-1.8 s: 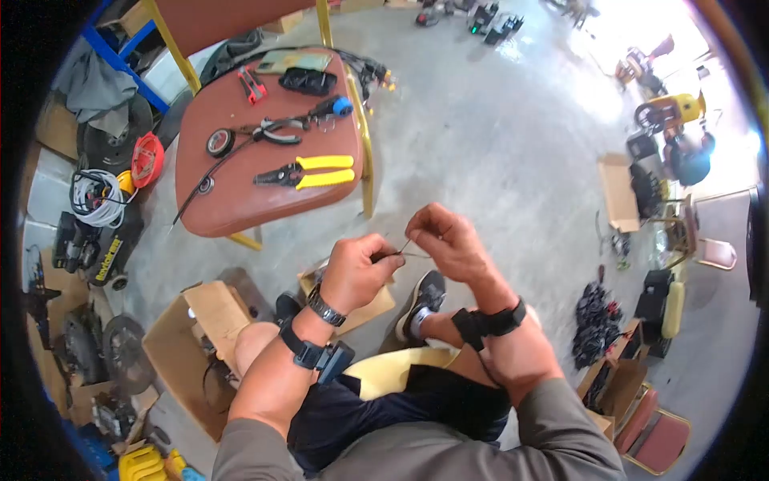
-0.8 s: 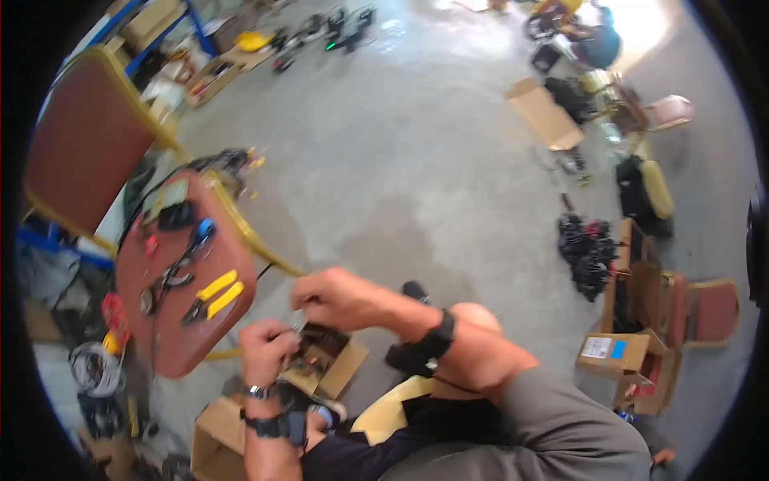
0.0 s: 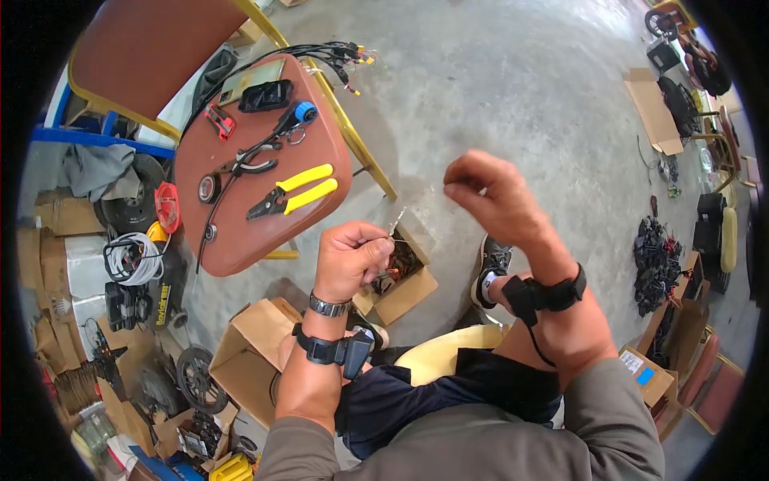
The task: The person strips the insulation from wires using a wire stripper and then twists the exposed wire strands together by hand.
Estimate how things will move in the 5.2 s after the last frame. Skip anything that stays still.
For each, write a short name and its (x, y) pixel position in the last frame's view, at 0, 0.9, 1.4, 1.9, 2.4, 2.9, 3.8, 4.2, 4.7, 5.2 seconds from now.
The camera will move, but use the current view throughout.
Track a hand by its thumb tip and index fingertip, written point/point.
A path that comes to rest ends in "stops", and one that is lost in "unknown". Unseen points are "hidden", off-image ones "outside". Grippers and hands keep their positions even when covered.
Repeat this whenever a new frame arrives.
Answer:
short black cable with stripped wires: (389, 238) (405, 248) (386, 238) (384, 232) (399, 241) (402, 241) (400, 228) (401, 223) stops
left hand: (388, 242)/(387, 241) (406, 254)/(400, 252) (389, 245)/(383, 238) (380, 239)/(385, 234) (395, 248)/(396, 245) (402, 253)/(403, 243) (398, 232)/(403, 235) (392, 226)/(406, 224) (394, 218)/(410, 218) (396, 220)/(412, 222)
right hand: (451, 189)/(449, 183) (435, 233)/(432, 227) (415, 233)/(414, 231) (430, 211)/(427, 207) (416, 224)/(414, 221) (417, 227)/(414, 228) (412, 220)/(407, 218) (414, 211)/(407, 210) (417, 209)/(417, 202) (419, 214)/(419, 207)

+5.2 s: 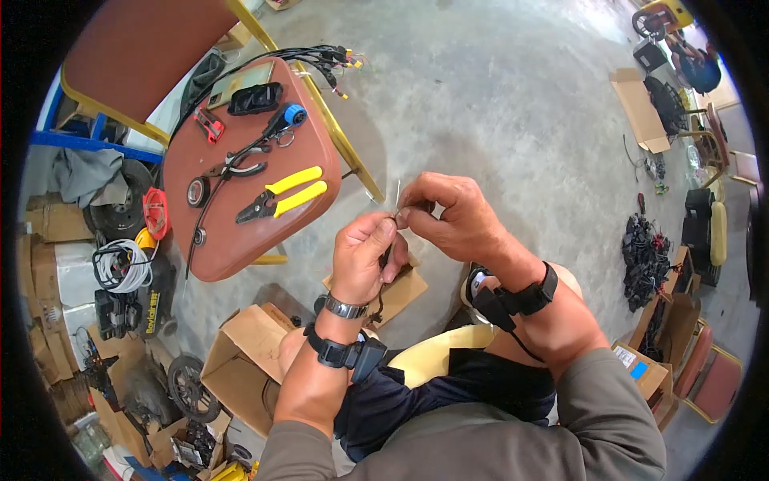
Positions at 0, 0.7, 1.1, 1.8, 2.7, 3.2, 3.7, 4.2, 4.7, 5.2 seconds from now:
short black cable with stripped wires: (394, 220) (389, 220) (392, 223) (394, 225) (395, 225) (389, 225) (381, 225) (384, 223) (400, 237) (403, 238)
left hand: (387, 221)/(403, 223) (382, 222)/(399, 226) (384, 224)/(401, 231) (387, 225)/(402, 236) (387, 226)/(404, 232) (383, 228)/(397, 231) (373, 229)/(391, 233) (377, 226)/(393, 230) (397, 242)/(403, 241) (402, 246)/(404, 240)

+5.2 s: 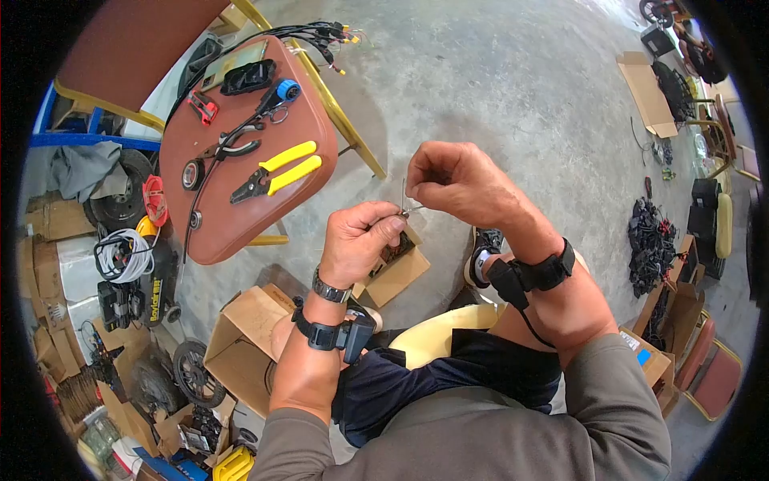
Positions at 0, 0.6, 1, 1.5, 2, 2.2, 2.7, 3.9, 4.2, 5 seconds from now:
short black cable with stripped wires: (401, 213) (384, 209) (382, 203) (382, 198) (384, 200) (388, 202) (386, 208) (386, 196) (386, 203) (383, 195)
left hand: (400, 222)/(402, 215) (376, 216)/(385, 214) (375, 208)/(385, 208) (372, 201)/(383, 198) (376, 202)/(386, 204) (380, 205)/(389, 208) (377, 209)/(383, 215) (381, 201)/(385, 202) (383, 209)/(384, 210) (375, 196)/(384, 200)
right hand: (418, 190)/(415, 186) (414, 203)/(403, 194) (401, 203)/(397, 200) (398, 206)/(395, 204) (400, 197)/(395, 198) (403, 200)/(396, 200) (401, 207)/(399, 203) (398, 194)/(389, 160) (398, 205)/(382, 165) (409, 195)/(396, 157)

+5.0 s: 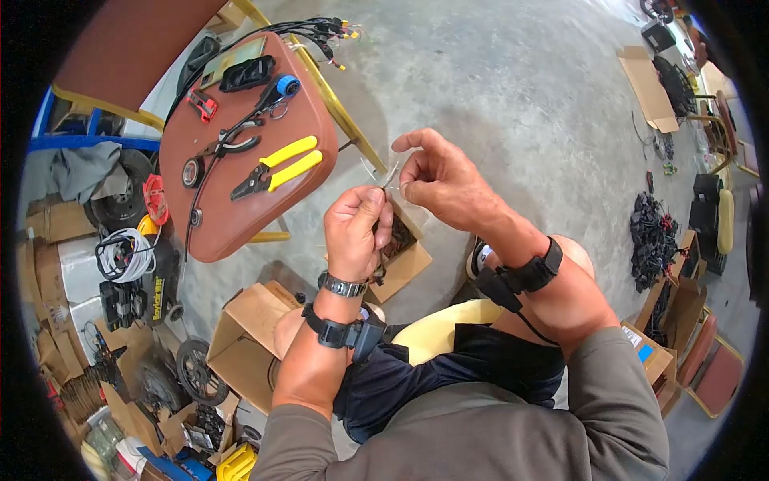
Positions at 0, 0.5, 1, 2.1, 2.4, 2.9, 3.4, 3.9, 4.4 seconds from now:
left hand: (375, 190)/(385, 194) (372, 191)/(376, 194) (380, 191)/(385, 194) (385, 195)/(386, 195) (394, 197)/(393, 197) (391, 197)/(390, 196) (389, 195)/(382, 190) stops
right hand: (410, 189)/(396, 151) (432, 167)/(416, 140) (409, 189)/(407, 182) (405, 181)/(412, 177) (409, 184)/(412, 181) (410, 182)/(411, 178) (401, 181)/(407, 178) (403, 178)/(403, 175) (404, 178)/(400, 173)

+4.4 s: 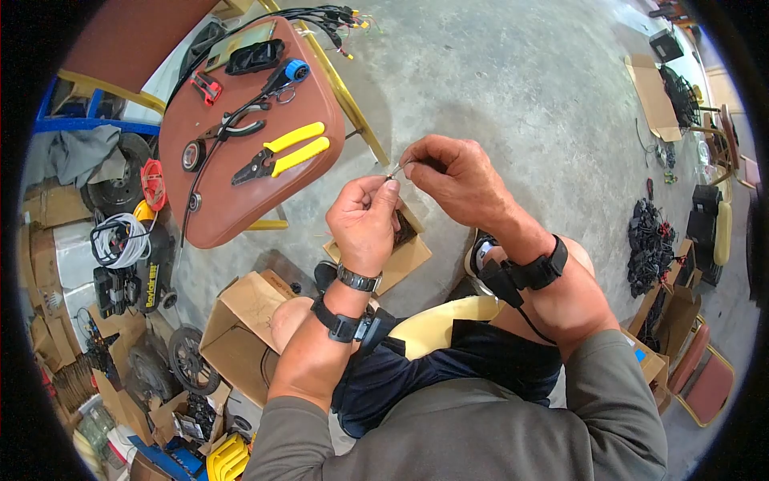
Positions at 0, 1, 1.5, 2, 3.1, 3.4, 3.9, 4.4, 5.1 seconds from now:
short black cable with stripped wires: (389, 178) (398, 180) (402, 180) (401, 180) (425, 227) (408, 199) (403, 184) (404, 183) (418, 210)
left hand: (393, 183)/(390, 184) (398, 185)/(400, 185) (399, 185)/(403, 185) (398, 183)/(402, 186) (424, 234)/(424, 235) (412, 209)/(413, 212) (401, 188)/(402, 188) (403, 188)/(404, 187) (414, 217)/(415, 219)
right hand: (415, 169)/(411, 164) (420, 166)/(417, 163) (428, 165)/(425, 162) (430, 168)/(426, 167) (433, 211)/(427, 209) (419, 190)/(413, 185) (422, 177)/(421, 169) (424, 175)/(425, 170) (421, 194)/(418, 189)

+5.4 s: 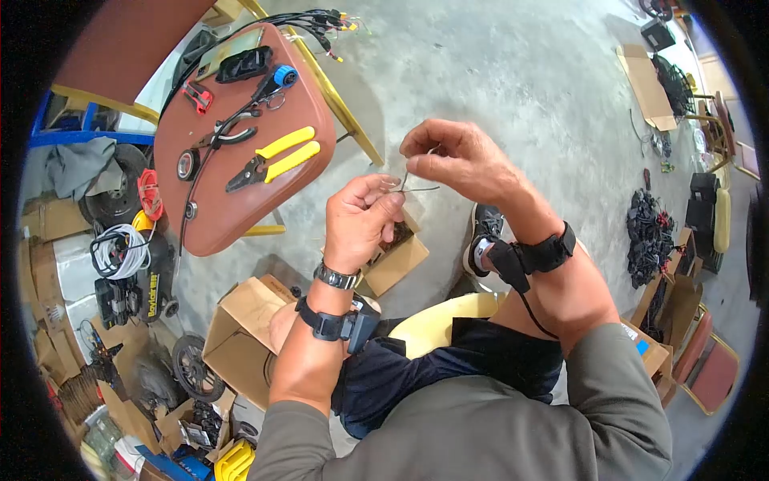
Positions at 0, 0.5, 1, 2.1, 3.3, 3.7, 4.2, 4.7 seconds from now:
short black cable with stripped wires: (398, 191) (403, 192) (408, 196) (411, 208) (408, 212) (407, 216) (398, 204) (388, 189)
left hand: (398, 195)/(397, 186) (401, 198)/(401, 190) (407, 204)/(405, 198) (405, 213)/(405, 209) (404, 215)/(405, 211) (399, 217)/(403, 216) (387, 209)/(392, 205) (383, 196)/(385, 189)
right hand: (413, 163)/(410, 155) (415, 191)/(416, 180) (419, 185)/(415, 179) (412, 190)/(403, 189) (413, 183)/(408, 183) (407, 193)/(399, 195) (400, 176)/(395, 178) (409, 175)/(410, 180)

